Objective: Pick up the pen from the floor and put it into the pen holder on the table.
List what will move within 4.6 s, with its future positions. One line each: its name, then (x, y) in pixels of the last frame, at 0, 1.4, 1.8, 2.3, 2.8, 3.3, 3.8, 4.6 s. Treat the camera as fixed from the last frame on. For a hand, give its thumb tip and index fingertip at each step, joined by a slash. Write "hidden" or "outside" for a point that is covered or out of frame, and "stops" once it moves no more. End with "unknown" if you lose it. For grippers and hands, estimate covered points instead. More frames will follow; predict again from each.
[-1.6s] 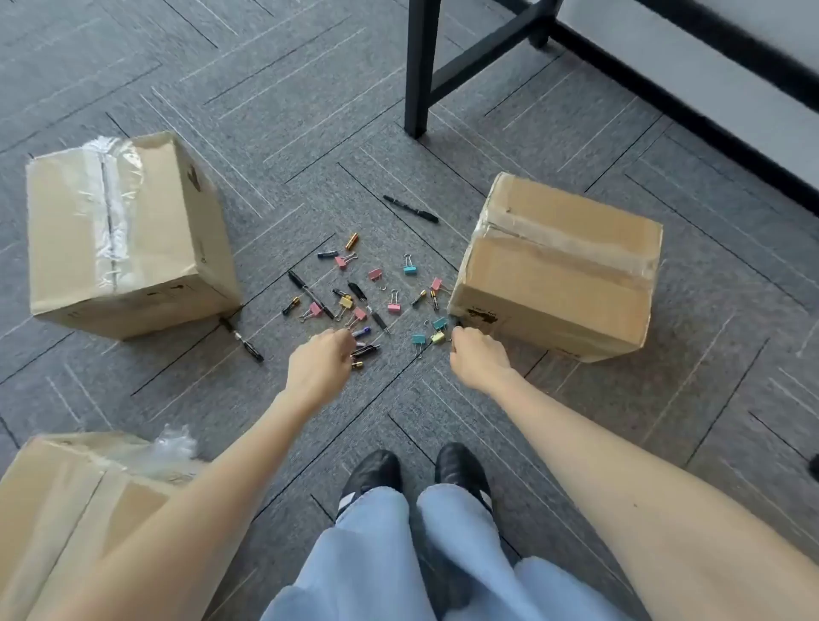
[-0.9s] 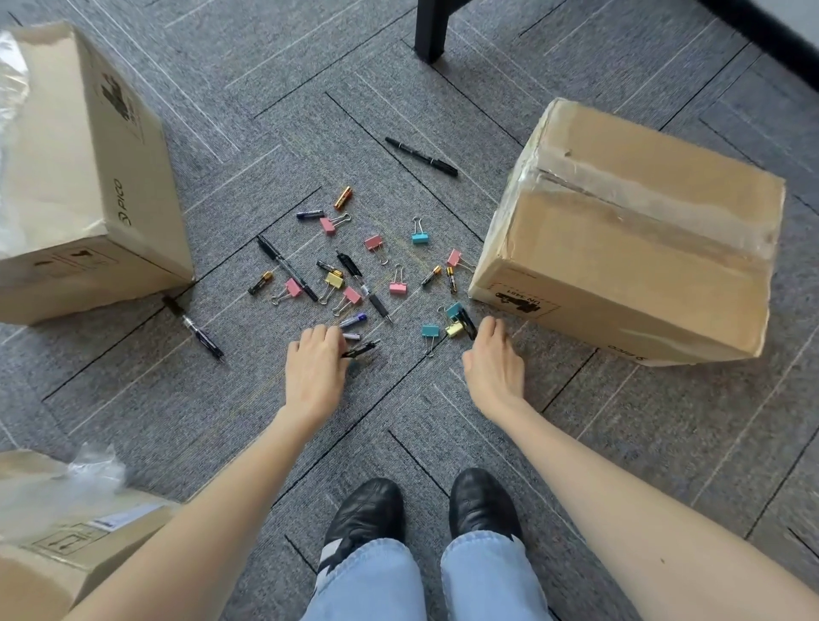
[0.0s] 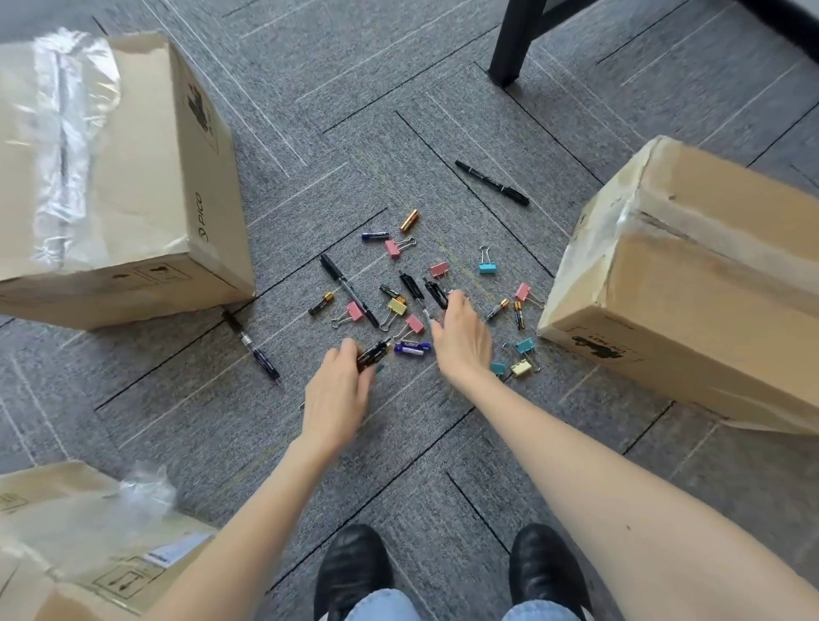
bunch of black pens: (369, 357) (239, 335) (322, 268) (416, 201) (500, 174) (492, 158) outside hidden
bunch of black pens: (438, 296) (340, 261) (419, 240) (517, 186) (549, 183) (539, 166) outside hidden
black pen: (251, 344) (243, 319) hidden hidden hidden hidden hidden hidden
black marker pen: (493, 183) (493, 183) (493, 183) (493, 183) (505, 190) (495, 165) outside hidden
left hand: (375, 360)/(361, 365) (256, 347)/(252, 354) (334, 266)/(340, 275) (426, 215)/(426, 222) (482, 178)/(505, 155) (486, 163)/(476, 166) outside unknown
right hand: (434, 319)/(451, 308) (340, 279)/(358, 287) (418, 258)/(421, 243) (509, 204)/(522, 209) (539, 202)/(556, 201) (529, 187)/(526, 190) outside unknown

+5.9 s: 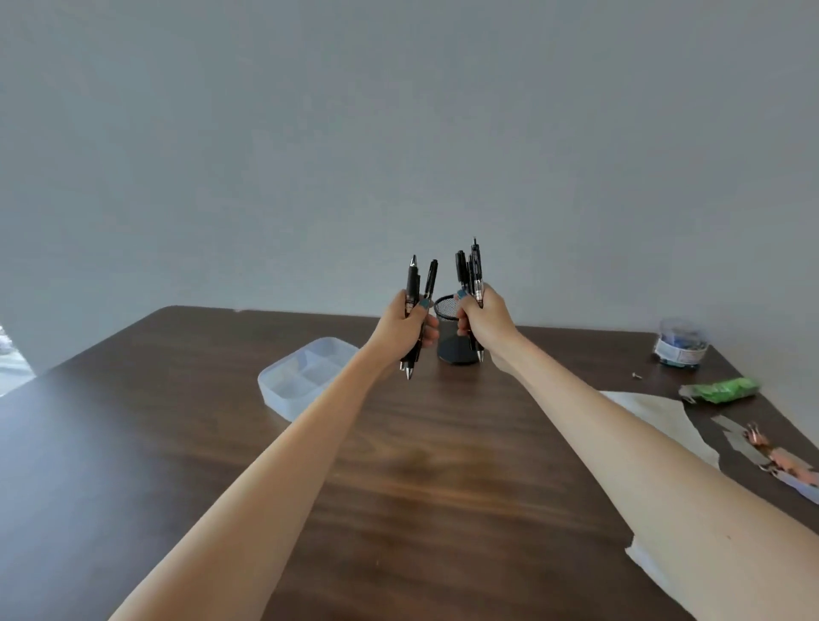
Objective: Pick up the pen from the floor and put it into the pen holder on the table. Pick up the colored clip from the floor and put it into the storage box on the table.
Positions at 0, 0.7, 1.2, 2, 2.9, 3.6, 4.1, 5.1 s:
bunch of black pens: (413, 307) (414, 290) (426, 263) (427, 303) (427, 303) (427, 303) hidden hidden
bunch of black pens: (471, 292) (468, 265) (458, 308) (458, 308) (458, 308) (458, 308) hidden hidden
black marker pen: (430, 282) (418, 263) hidden hidden hidden hidden hidden hidden
black mesh pen holder: (456, 332) (456, 332) (456, 332) (458, 337) (433, 323) (426, 353) (426, 353) hidden
left hand: (423, 302)/(427, 305) (423, 275)/(427, 281) (433, 239)/(441, 260) (464, 328)/(441, 307) (416, 328)/(404, 319) outside unknown
right hand: (466, 299)/(462, 299) (458, 270)/(455, 264) (478, 283)/(470, 278) (482, 309)/(468, 313) (454, 320)/(452, 326) outside/(218, 619) unknown

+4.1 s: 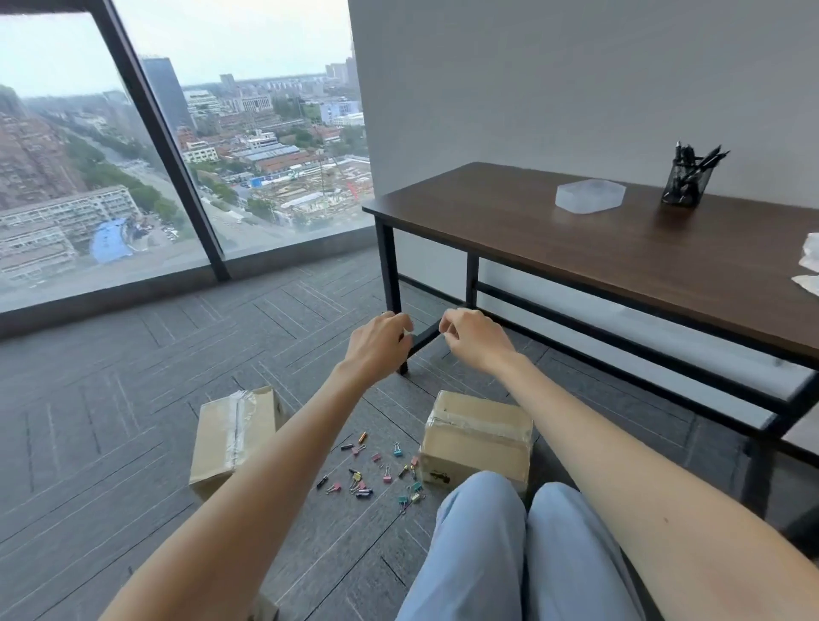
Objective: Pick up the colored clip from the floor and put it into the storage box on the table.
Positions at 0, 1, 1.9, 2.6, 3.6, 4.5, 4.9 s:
dark blue battery: hidden (348, 446) (348, 446) (348, 446) (345, 448) (365, 456) (389, 468)
black and gold battery: hidden (296, 500) (296, 500) (296, 500) hidden (344, 481) (359, 492)
left hand: (412, 330)/(411, 324) (376, 449)/(378, 448) (369, 493)/(369, 487) (330, 474)/(323, 473) (299, 496)/(292, 497) (340, 474)/(346, 478) (374, 490)/(363, 494)
right hand: (450, 327)/(444, 328) (407, 461)/(406, 463) (405, 476)/(394, 467) (362, 466)/(359, 460) (358, 460)/(347, 443) (360, 453)/(365, 458) (385, 471)/(381, 474)

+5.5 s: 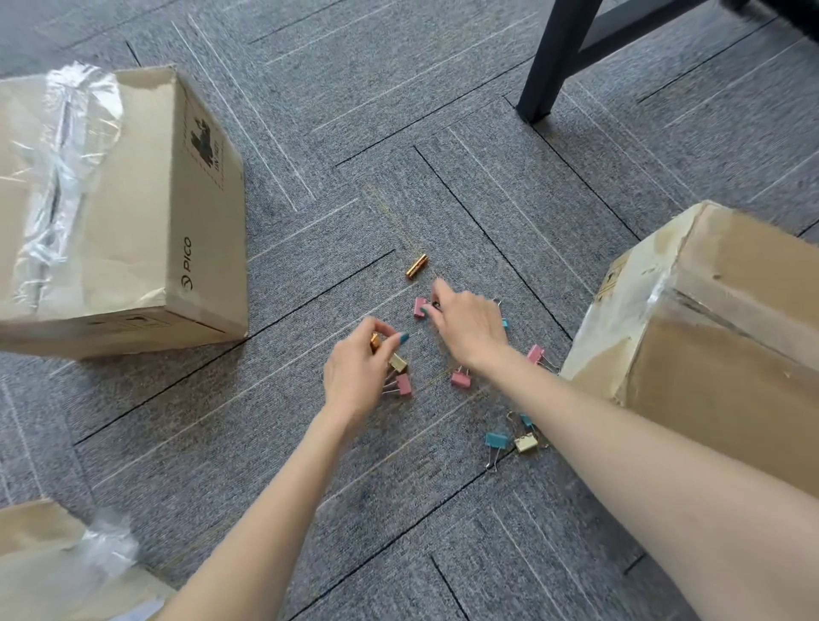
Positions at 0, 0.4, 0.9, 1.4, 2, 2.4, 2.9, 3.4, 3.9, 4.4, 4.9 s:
gold battery: (416, 266) (420, 265) hidden hidden (531, 276) hidden hidden hidden hidden hidden hidden
black and gold battery: (377, 341) (370, 324) (400, 340) (422, 357) (440, 261) hidden hidden hidden hidden hidden hidden
left hand: (403, 333)/(396, 338) (395, 309)/(391, 318) (421, 327)/(422, 339) (442, 349)/(442, 361) (476, 254)/(472, 269) unknown
right hand: (427, 302)/(440, 300) (438, 294)/(418, 250) (524, 373)/(529, 355) (536, 394)/(548, 365) (544, 295)/(551, 266) unknown

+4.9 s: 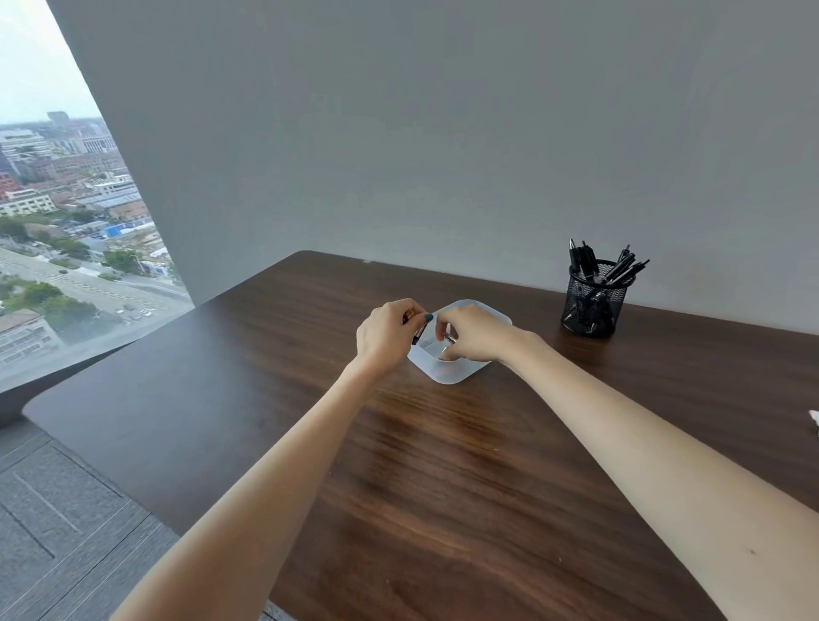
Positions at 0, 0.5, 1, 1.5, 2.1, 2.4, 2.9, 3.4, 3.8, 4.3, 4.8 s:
gold battery: (456, 325) (464, 314) (454, 330) (450, 354) hidden hidden hidden hidden hidden hidden hidden
black and gold battery: (411, 335) (418, 318) (422, 327) (420, 331) (435, 353) hidden hidden hidden hidden hidden hidden
left hand: (422, 310)/(425, 321) (431, 324)/(430, 320) (428, 343)/(434, 320) (430, 338)/(428, 317) (416, 341)/(418, 341) (383, 397)/(381, 397) outside unknown
right hand: (443, 353)/(441, 340) (469, 320)/(456, 296) (460, 318)/(470, 303) (459, 337)/(456, 327) (455, 347)/(450, 347) (421, 398)/(419, 400) outside unknown

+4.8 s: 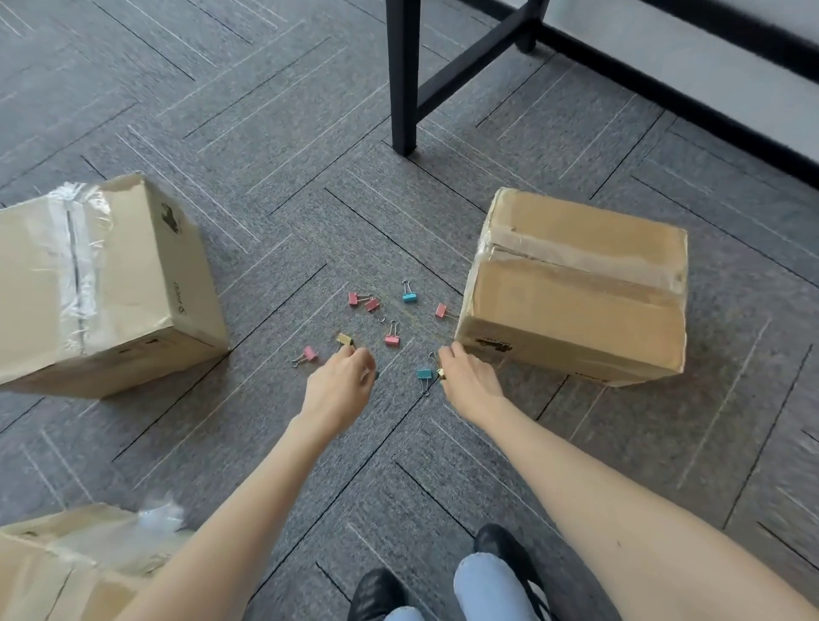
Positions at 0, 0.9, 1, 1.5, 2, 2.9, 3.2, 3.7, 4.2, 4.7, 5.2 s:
yellow binder clip: (442, 374) (442, 374) (442, 374) (442, 374) (418, 381) (420, 330) hidden hidden hidden hidden hidden
teal binder clip: (425, 374) (425, 374) (425, 374) (424, 374) (422, 375) (429, 330) hidden hidden hidden hidden hidden
yellow binder clip: (343, 339) (346, 340) hidden hidden hidden (366, 347) hidden hidden hidden hidden hidden
left hand: (375, 364)/(371, 362) (355, 362)/(356, 345) (350, 364)/(353, 347) (322, 349)/(327, 346) (323, 355)/(304, 352) (373, 315)/(380, 329) (387, 323)/(382, 333) (400, 328)/(378, 327) (381, 316)/(387, 324) (380, 303)/(364, 286) (377, 313)/(362, 314)
right hand: (451, 383)/(445, 354) (447, 375)/(433, 347) (445, 368)/(432, 345) (425, 352)/(422, 354) (405, 372)/(438, 350) (415, 324)/(412, 324) (415, 306)/(420, 328) (443, 316)/(447, 313) (428, 302)/(445, 289) (402, 292)/(419, 278) (397, 299)/(415, 276)

